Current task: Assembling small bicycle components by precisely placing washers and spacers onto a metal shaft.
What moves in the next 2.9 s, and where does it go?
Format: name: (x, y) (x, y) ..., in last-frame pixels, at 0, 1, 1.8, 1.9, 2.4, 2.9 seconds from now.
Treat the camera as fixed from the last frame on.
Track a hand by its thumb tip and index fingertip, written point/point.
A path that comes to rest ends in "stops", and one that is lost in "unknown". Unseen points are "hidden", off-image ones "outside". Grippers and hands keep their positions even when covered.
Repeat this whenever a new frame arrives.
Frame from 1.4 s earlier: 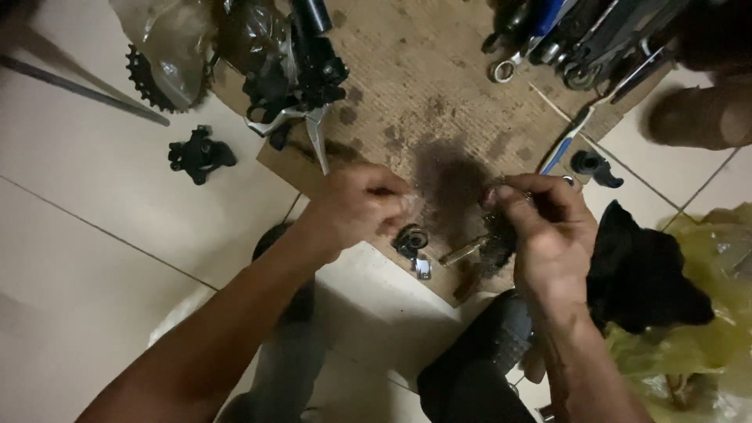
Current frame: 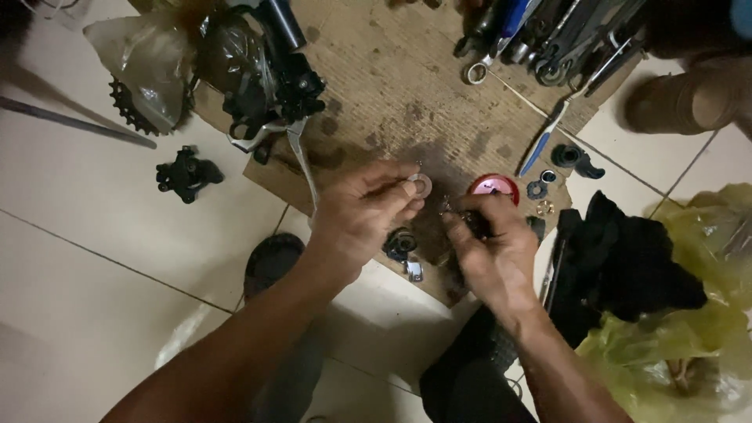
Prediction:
small metal washer: (421, 186) (429, 218) (517, 269) hidden hidden hidden
steel wool scrubber: (472, 223) (453, 251) hidden hidden hidden hidden
small black rag: (570, 294) (584, 308) (651, 347) (633, 341) (656, 333) (635, 329)
left hand: (415, 183)/(419, 167) (430, 213)/(425, 211) (509, 269)/(511, 266) (513, 283)/(515, 275) (531, 288)/(528, 288) (518, 296)/(526, 292)
right hand: (449, 215)/(456, 201) (569, 305)/(578, 303) (607, 327)/(616, 310) (560, 319)/(570, 291) (557, 294)/(552, 309) (535, 299)/(546, 322)

